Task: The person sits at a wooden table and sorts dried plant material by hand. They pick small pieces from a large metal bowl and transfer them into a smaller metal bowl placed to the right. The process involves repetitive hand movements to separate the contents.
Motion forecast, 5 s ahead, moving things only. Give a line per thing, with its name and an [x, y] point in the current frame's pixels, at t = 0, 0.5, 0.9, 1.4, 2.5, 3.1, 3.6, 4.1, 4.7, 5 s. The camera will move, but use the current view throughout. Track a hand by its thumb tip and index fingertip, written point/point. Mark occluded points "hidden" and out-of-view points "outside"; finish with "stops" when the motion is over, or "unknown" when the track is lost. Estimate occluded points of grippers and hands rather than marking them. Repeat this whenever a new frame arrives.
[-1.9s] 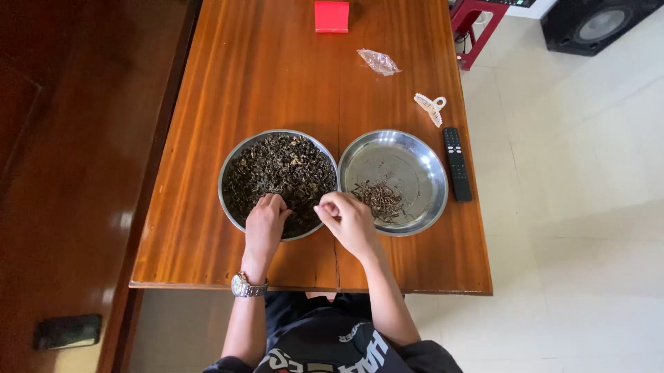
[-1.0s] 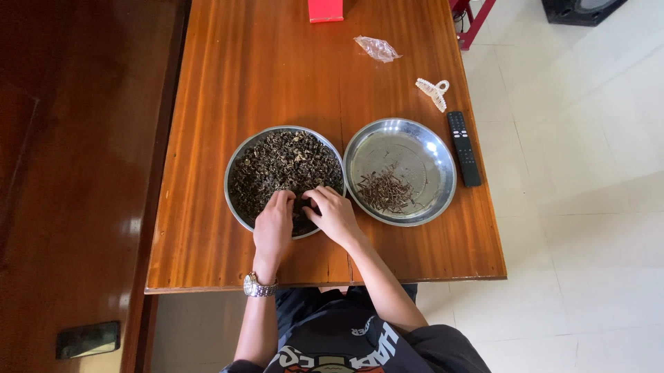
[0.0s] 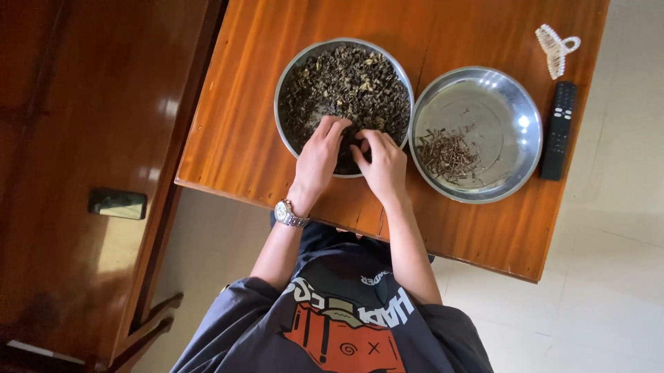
left hand: [338, 136]/[350, 124] [329, 117]/[340, 107] [289, 113]/[294, 117] [294, 121]/[307, 113] [353, 147]/[352, 143] [356, 140]/[354, 141] [327, 112]/[327, 115] [362, 156]/[356, 148] [363, 150]/[355, 150] [370, 145]/[357, 148]
right hand: [353, 146]/[359, 138] [355, 146]/[362, 139] [354, 145]/[359, 139] [351, 147]/[355, 139] [359, 141]/[360, 143] [368, 141]/[367, 147] [494, 154]/[485, 161] [481, 151]/[477, 165] [466, 158]/[462, 165] [399, 158]/[403, 152]

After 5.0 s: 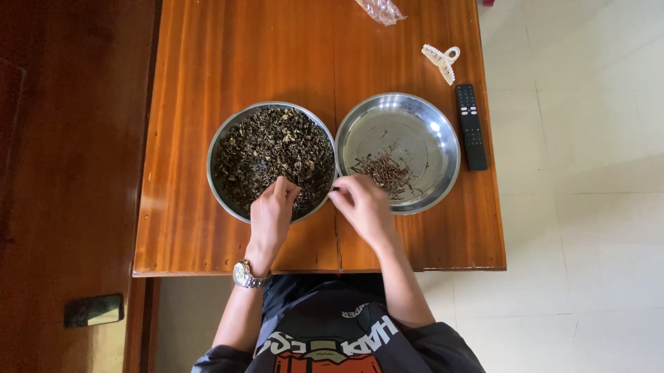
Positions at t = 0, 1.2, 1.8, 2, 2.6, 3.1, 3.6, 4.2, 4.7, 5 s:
left hand: [301, 190]/[289, 196] [294, 202]/[291, 192] [288, 195]/[286, 194] [286, 191]/[282, 189] [291, 187]/[283, 180] [284, 181]/[265, 166] [279, 183]/[270, 180] [278, 185]/[271, 186] [275, 182]/[273, 181] [277, 184]/[275, 181]
right hand: [333, 193]/[334, 186] [376, 172]/[377, 172] [361, 178]/[364, 177] [334, 190]/[336, 185] [299, 188]/[296, 172] [298, 189]/[295, 175] [299, 168]/[295, 166] [293, 167]/[296, 164] [286, 175]/[287, 173] [286, 174]/[285, 174]

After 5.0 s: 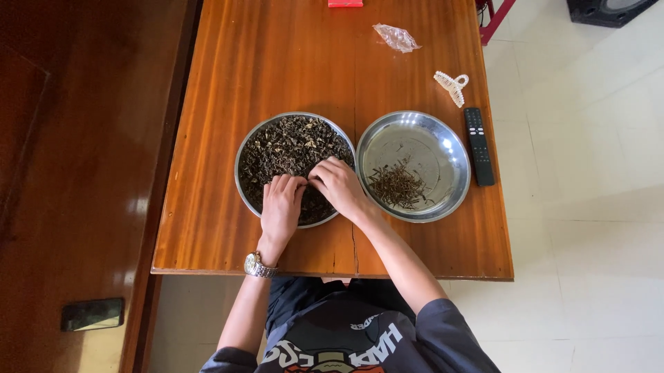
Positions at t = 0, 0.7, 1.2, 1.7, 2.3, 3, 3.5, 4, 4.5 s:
small dried plant stem: [309, 182] [312, 185] [312, 184] [410, 174] hidden hidden hidden hidden hidden
left hand: [305, 188]/[303, 185] [313, 190]/[303, 190] [313, 189]/[307, 188] [325, 187]/[300, 146] [300, 182]/[302, 163] [289, 177]/[294, 161] [296, 184]/[289, 176] [292, 184]/[286, 178] [290, 182]/[285, 180]
right hand: [312, 180]/[313, 180] [314, 182]/[317, 182] [317, 184]/[320, 184] [408, 175]/[416, 184] [407, 184]/[416, 186] [378, 175]/[377, 175] [308, 179]/[305, 172] [308, 182]/[304, 175] [309, 177]/[308, 176]

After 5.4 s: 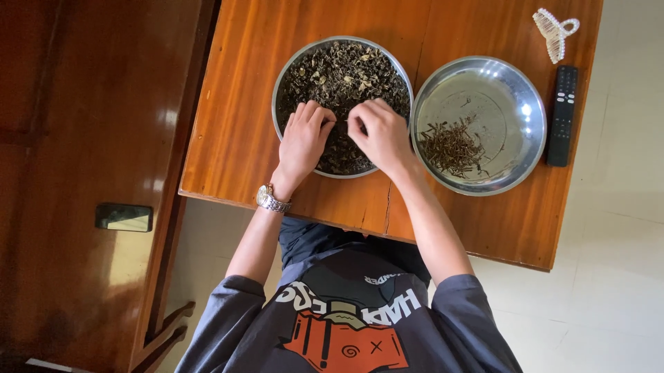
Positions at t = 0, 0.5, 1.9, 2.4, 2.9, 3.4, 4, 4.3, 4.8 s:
small dried plant stem: hidden hidden hidden [361, 140] [418, 142] hidden hidden hidden hidden
left hand: [333, 123]/[330, 122] [349, 134]/[341, 123] [328, 140]/[339, 133] [357, 148]/[359, 146] [355, 173]/[349, 134] [336, 141]/[345, 130] [367, 145]/[368, 112] [337, 135]/[362, 117] [350, 112]/[364, 97]
right hand: [350, 117]/[352, 124] [468, 138]/[458, 147] [402, 148]/[406, 154] [363, 139]/[364, 139] [418, 144]/[418, 143] [493, 157]/[491, 160] [488, 158]/[490, 166] [483, 158]/[485, 166] [480, 159]/[485, 165]

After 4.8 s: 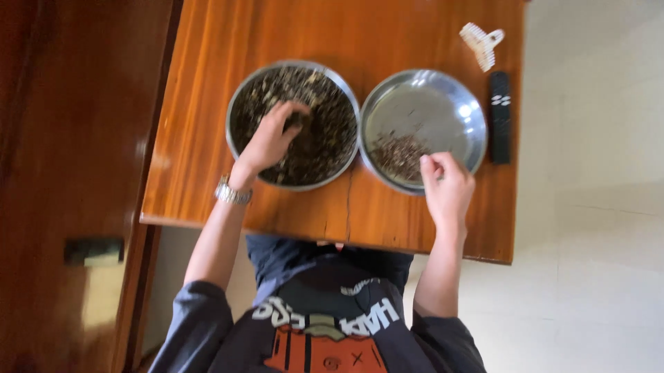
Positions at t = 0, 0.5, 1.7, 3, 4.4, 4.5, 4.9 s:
left hand: [298, 124]/[309, 109] [284, 138]/[292, 119] [290, 130]/[285, 134] [295, 145]/[294, 145] [301, 151]/[294, 151] stops
right hand: [423, 159]/[429, 163] [384, 147]/[384, 144] [313, 140]/[315, 137] [304, 140]/[307, 144] [307, 145]/[307, 146] [307, 144]/[307, 146] [311, 140]/[311, 144]

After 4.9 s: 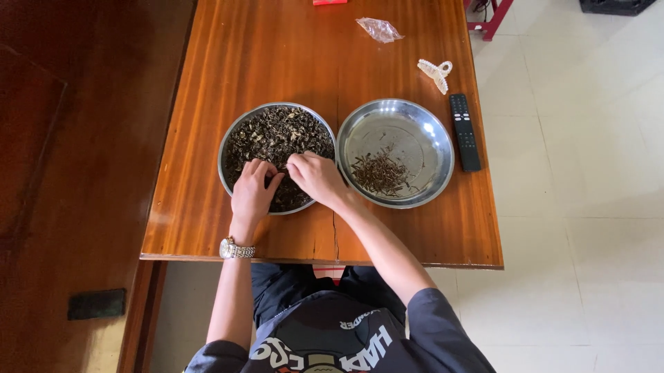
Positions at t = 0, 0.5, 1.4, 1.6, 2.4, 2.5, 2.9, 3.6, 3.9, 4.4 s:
small dried plant stem: [285, 170] [372, 150] hidden hidden hidden hidden hidden hidden hidden hidden
left hand: [284, 175]/[272, 177] [287, 178]/[278, 172] [284, 175]/[278, 171] [288, 175]/[283, 170] [286, 154]/[286, 152] [289, 152]/[288, 150] [295, 159]/[290, 144] [281, 167]/[284, 149] [278, 157]/[282, 146] [264, 136]/[271, 128]
right hand: [290, 165]/[292, 170] [374, 150]/[376, 156] [374, 159]/[383, 165] [373, 159]/[381, 167] [365, 161]/[370, 169] [358, 161]/[366, 169] [304, 174]/[311, 151] [296, 173]/[295, 154] [297, 167]/[296, 157] [301, 165]/[299, 162]

